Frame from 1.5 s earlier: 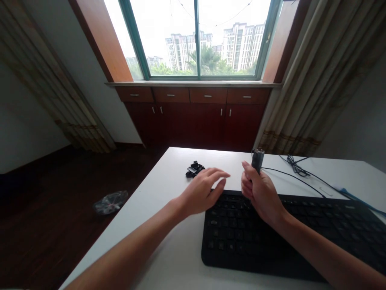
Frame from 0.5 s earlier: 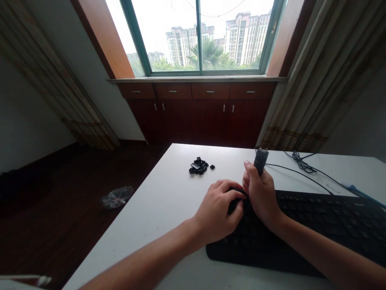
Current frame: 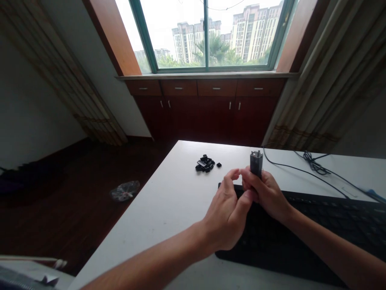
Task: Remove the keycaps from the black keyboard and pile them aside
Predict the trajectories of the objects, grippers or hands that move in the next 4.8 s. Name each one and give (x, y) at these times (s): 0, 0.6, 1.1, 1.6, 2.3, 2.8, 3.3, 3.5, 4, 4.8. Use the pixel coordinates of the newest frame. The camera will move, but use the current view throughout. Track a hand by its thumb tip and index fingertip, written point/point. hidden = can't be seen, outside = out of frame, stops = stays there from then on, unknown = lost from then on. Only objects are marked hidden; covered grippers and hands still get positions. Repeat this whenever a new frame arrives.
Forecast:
dark gray keycap puller: (256, 170) (249, 178) (269, 175) (281, 158) (280, 168) (274, 177) (292, 169) (303, 145) (302, 180) (293, 170)
black keycap: hidden hidden hidden (230, 180) (213, 175) stops
left hand: (249, 192)/(244, 171) (265, 202)/(249, 171) (271, 224)/(253, 178) (235, 182)/(236, 181) (250, 197)/(254, 183) (278, 219)/(269, 171) (274, 217)/(272, 179) (271, 219)/(264, 213) (267, 223)/(248, 227) (221, 163)/(209, 176)
right hand: (240, 168)/(250, 187) (233, 172)/(248, 191) (249, 165)/(258, 188) (264, 150)/(266, 168) (263, 161)/(268, 179) (255, 173)/(262, 191) (270, 160)/(278, 181) (283, 151)/(298, 167) (302, 204)/(298, 196) (279, 180)/(288, 182)

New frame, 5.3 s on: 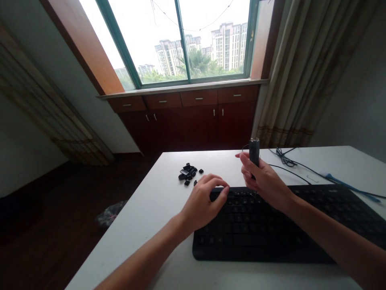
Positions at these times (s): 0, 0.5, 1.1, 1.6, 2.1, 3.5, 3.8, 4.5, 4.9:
dark gray keycap puller: (255, 160) (245, 162) (223, 174) (226, 171) (246, 156) (242, 163) (249, 162) (248, 156) (253, 159)
black keycap: hidden hidden hidden hidden hidden hidden hidden (232, 192) (212, 177)
left hand: (225, 189)/(228, 189) (235, 200)/(239, 192) (238, 190)/(230, 169) (245, 196)/(232, 168) (241, 203)/(236, 181) (240, 198)/(237, 182) (252, 193)/(244, 169) (233, 197)/(233, 195) (211, 178)/(211, 178)
right hand: (242, 156)/(237, 162) (235, 155)/(240, 172) (213, 172)/(222, 184) (216, 170)/(225, 182) (236, 152)/(240, 174) (230, 163)/(240, 178) (235, 163)/(246, 180) (234, 155)/(248, 170) (239, 158)/(252, 172)

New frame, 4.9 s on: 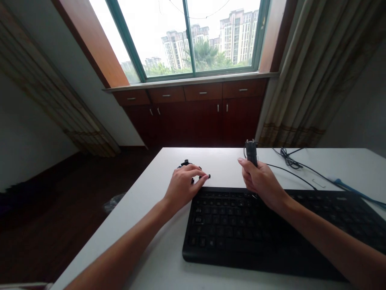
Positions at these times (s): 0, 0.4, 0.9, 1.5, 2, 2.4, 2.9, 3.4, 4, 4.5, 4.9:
dark gray keycap puller: (252, 160) (256, 162) (253, 166) (265, 163) (269, 160) (246, 164) (270, 161) (275, 154) (271, 162) (269, 160) (280, 161)
black keycap: (209, 176) (198, 184) stops
black keycap: hidden hidden hidden hidden hidden hidden hidden (258, 205) (234, 187) (219, 175) (219, 175)
left hand: (208, 177)/(208, 176) (239, 195)/(237, 169) (255, 200)/(252, 178) (254, 202)/(255, 189) (237, 194)/(240, 194) (212, 173)/(214, 175) (268, 213)/(254, 173) (261, 211)/(257, 201) (235, 182)/(238, 178) (269, 208)/(261, 193) (266, 202)/(264, 197)
right hand: (237, 158)/(251, 174) (241, 158)/(249, 175) (239, 166)/(250, 184) (248, 159)/(257, 178) (251, 157)/(263, 175) (235, 167)/(249, 180) (251, 165)/(263, 179) (257, 155)/(272, 170) (254, 162)/(268, 176) (254, 164)/(267, 176) (261, 162)/(272, 175)

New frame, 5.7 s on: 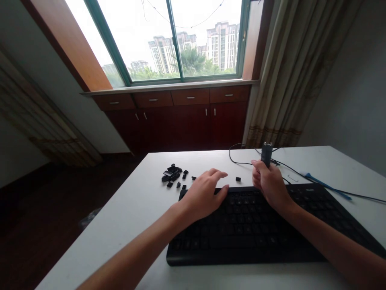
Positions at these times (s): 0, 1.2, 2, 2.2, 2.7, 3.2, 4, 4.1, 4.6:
dark gray keycap puller: (265, 161) (286, 156) (279, 160) (273, 160) (271, 167) (297, 158) (280, 160) (273, 160) (292, 160)
black keycap: hidden hidden hidden hidden hidden (266, 191) (221, 177) stops
left hand: (228, 186)/(229, 177) (252, 189)/(253, 187) (218, 171)/(216, 174) (212, 175)/(211, 178) (273, 202)/(263, 164) (265, 196)/(267, 193) (263, 192)/(261, 177) (272, 198)/(266, 180) (275, 196)/(269, 175)
right hand: (250, 159)/(262, 173) (268, 155)/(281, 173) (262, 159)/(275, 174) (257, 159)/(270, 172) (257, 165)/(266, 180) (275, 155)/(285, 169) (263, 159)/(275, 173) (259, 160)/(271, 175) (274, 158)/(283, 176)

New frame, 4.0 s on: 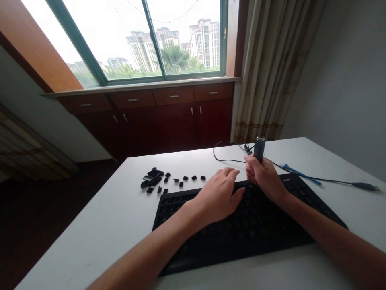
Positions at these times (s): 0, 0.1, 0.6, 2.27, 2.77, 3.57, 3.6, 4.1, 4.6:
dark gray keycap puller: (258, 155) (251, 156) (268, 154) hidden (284, 149) (282, 150) (279, 150) (271, 155) (273, 161)
black keycap: hidden hidden hidden hidden (257, 182) (245, 178) (239, 174) (213, 179) (190, 183)
left hand: (244, 188)/(242, 174) (252, 193)/(247, 175) (255, 191)/(250, 170) (259, 193)/(258, 184) (258, 188)/(261, 191) (247, 181)/(247, 180) (241, 178)/(241, 177) (207, 169)/(206, 171) (267, 205)/(261, 173)
right hand: (243, 156)/(254, 168) (239, 157)/(251, 170) (251, 154)/(260, 171) unknown

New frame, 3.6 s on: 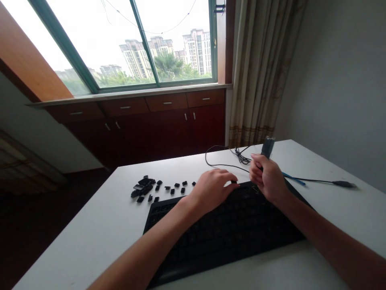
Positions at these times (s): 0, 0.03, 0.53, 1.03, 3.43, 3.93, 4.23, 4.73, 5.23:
dark gray keycap puller: (265, 154) (262, 154) (256, 159) (257, 165) (257, 160) (257, 162) (252, 162) (264, 163) (260, 164)
black keycap: (234, 182) (228, 179) (203, 185) (181, 191) stops
left hand: (236, 185)/(236, 184) (230, 182)/(230, 181) (198, 176)/(197, 178) (255, 208)/(248, 177) unknown
right hand: (250, 155)/(261, 168) (248, 156)/(259, 168) (241, 163)/(254, 174) (242, 173)/(253, 184) (241, 163)/(254, 173) (242, 163)/(254, 174) (239, 159)/(246, 172) (248, 160)/(260, 179) (246, 160)/(258, 180)

